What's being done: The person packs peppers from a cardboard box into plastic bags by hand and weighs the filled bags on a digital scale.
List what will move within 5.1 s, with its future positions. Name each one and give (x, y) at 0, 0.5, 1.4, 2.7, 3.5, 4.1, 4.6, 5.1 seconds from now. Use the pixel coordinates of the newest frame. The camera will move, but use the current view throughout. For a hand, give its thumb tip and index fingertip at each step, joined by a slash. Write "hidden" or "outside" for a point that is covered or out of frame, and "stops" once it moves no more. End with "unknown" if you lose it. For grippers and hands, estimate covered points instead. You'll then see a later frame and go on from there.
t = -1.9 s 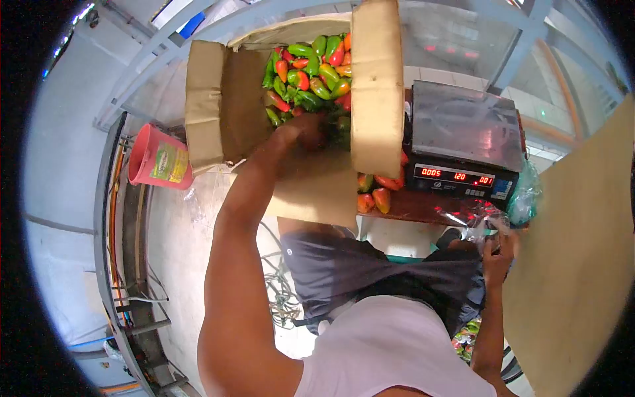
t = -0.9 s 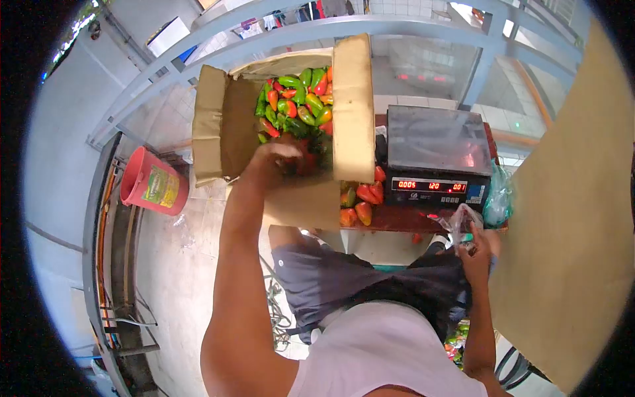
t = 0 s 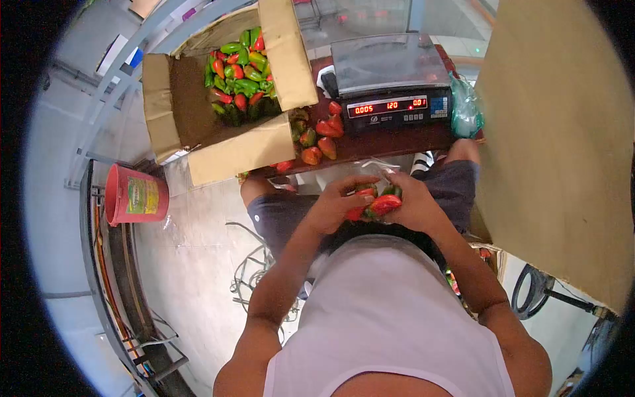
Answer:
clear plastic bag: (382, 182) (388, 196) (373, 37) (398, 58) (398, 56) (402, 52) (403, 71) (380, 215)
handful of red and green peppers: (375, 202) (362, 202) (377, 42) (396, 54) (396, 54) (399, 55) (391, 110) (375, 291)
left hand: (372, 199)/(376, 183) (345, 183)/(361, 176) (211, 68)/(214, 56) (387, 132)/(384, 111) (351, 143)/(351, 127) (373, 50)/(370, 46) (397, 46)/(395, 35) (356, 107)/(352, 113)
right hand: (386, 219)/(387, 175) (383, 219)/(380, 175) (383, 33)/(386, 2) (417, 78)/(413, 55) (432, 77)/(422, 51) (438, 54)/(434, 50) (462, 42)/(458, 30) (377, 276)/(354, 266)

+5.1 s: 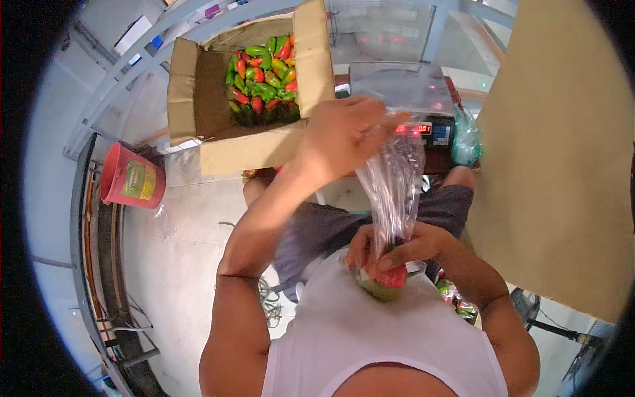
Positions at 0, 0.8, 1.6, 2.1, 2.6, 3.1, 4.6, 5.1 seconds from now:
clear plastic bag: (390, 213) (469, 131) (379, 132) (423, 236) (389, 168) (396, 196) hidden (379, 206)
handful of red and green peppers: (383, 277) (470, 128) (376, 131) (426, 241) hidden hidden hidden (381, 202)
left hand: (381, 120)/(376, 126) (433, 264)/(442, 253) (404, 212)/(412, 204) (374, 183)/(382, 174) (392, 175)/(391, 155) (394, 187)/(389, 166) (373, 211)/(372, 206) (377, 212)/(385, 204)
right hand: (381, 269)/(360, 261) (480, 157)/(484, 140) (414, 154)/(419, 154) (406, 195)/(379, 151) (398, 160)/(395, 156) (399, 188)/(397, 188) (438, 152)/(442, 143) (437, 147)/(441, 136)

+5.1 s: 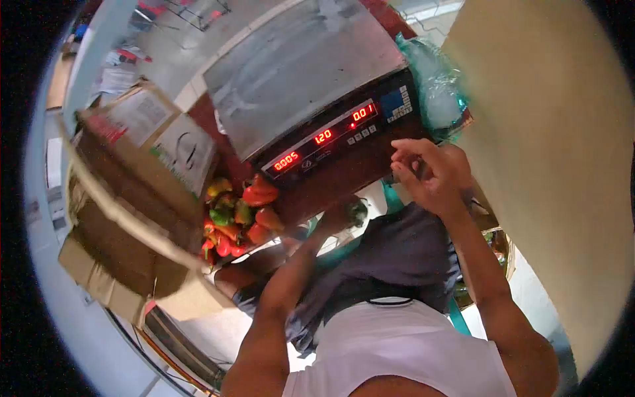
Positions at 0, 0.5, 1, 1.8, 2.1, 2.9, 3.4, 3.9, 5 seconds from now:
clear plastic bag: (354, 211) (480, 272) (486, 270) hidden hidden hidden hidden hidden hidden
handful of red and green peppers: (354, 211) (480, 272) (484, 272) hidden hidden hidden hidden hidden hidden
clear plastic bag: hidden hidden hidden hidden (448, 88) (376, 310) (293, 359) (322, 371) (344, 381)
left hand: (356, 221)/(360, 205) (456, 336)/(475, 307) (465, 132)/(465, 128) (442, 109)/(436, 107) (449, 107)/(440, 100) (247, 312)/(272, 315) (247, 375)/(226, 357) (287, 368)/(289, 365) (299, 378)/(300, 376)
right hand: (398, 168)/(397, 144) (510, 279)/(476, 239) (493, 265)/(503, 261) (464, 127)/(475, 110) (449, 113)/(467, 85) (432, 263)/(492, 224) (281, 357)/(289, 351) (321, 372)/(319, 364) (359, 380)/(357, 373)

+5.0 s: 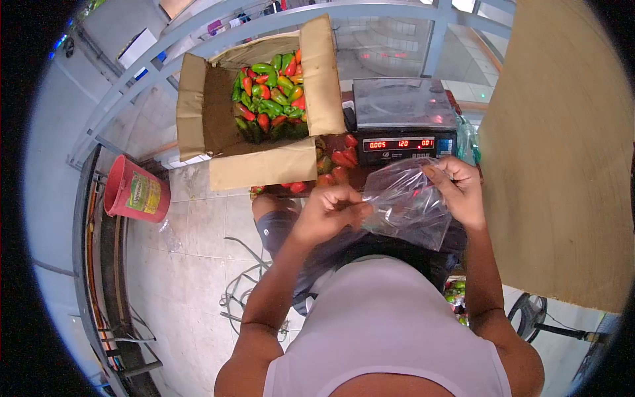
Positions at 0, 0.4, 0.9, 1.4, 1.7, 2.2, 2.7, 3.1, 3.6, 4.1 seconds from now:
clear plastic bag: (407, 201) (400, 196) (381, 185) (380, 180) (393, 194) (389, 204) (383, 199) (387, 205) (386, 197) (426, 176)
left hand: (363, 208)/(361, 212) (378, 215)/(376, 214) (374, 212)/(362, 212) (368, 188)/(365, 194) (385, 209)/(379, 204) (388, 215)/(382, 200) (359, 203)/(355, 188) (374, 211)/(383, 198) (371, 215)/(363, 214) (299, 99)/(289, 85)
right hand: (430, 172)/(427, 176) (416, 176)/(417, 169) (403, 193)/(395, 194) (392, 215)/(402, 191) (421, 186)/(417, 171) (413, 203)/(412, 180) (402, 203)/(397, 185) (403, 208)/(401, 203) (406, 199)/(402, 191) (445, 184)/(447, 173)

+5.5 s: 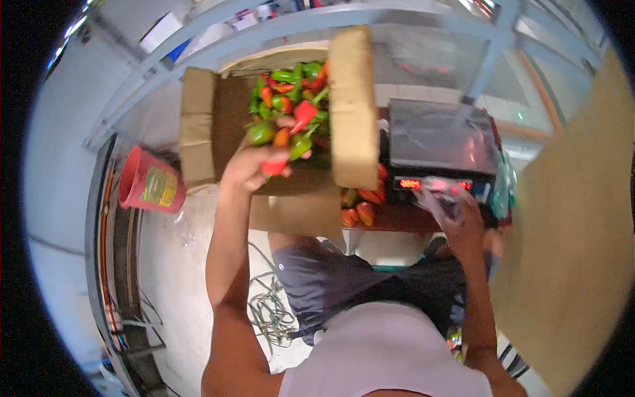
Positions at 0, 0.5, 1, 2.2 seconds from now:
clear plastic bag: (440, 198) (431, 170) (446, 138) (452, 135)
handful of red and green peppers: (285, 137) (406, 189) (442, 121) (443, 139)
left hand: (287, 152)/(294, 122) (412, 190)/(414, 176) (440, 127)/(441, 118) (320, 159)/(330, 143)
right hand: (447, 217)/(457, 192) (430, 201)/(438, 167) (448, 141)/(449, 123) (466, 136)/(466, 114)

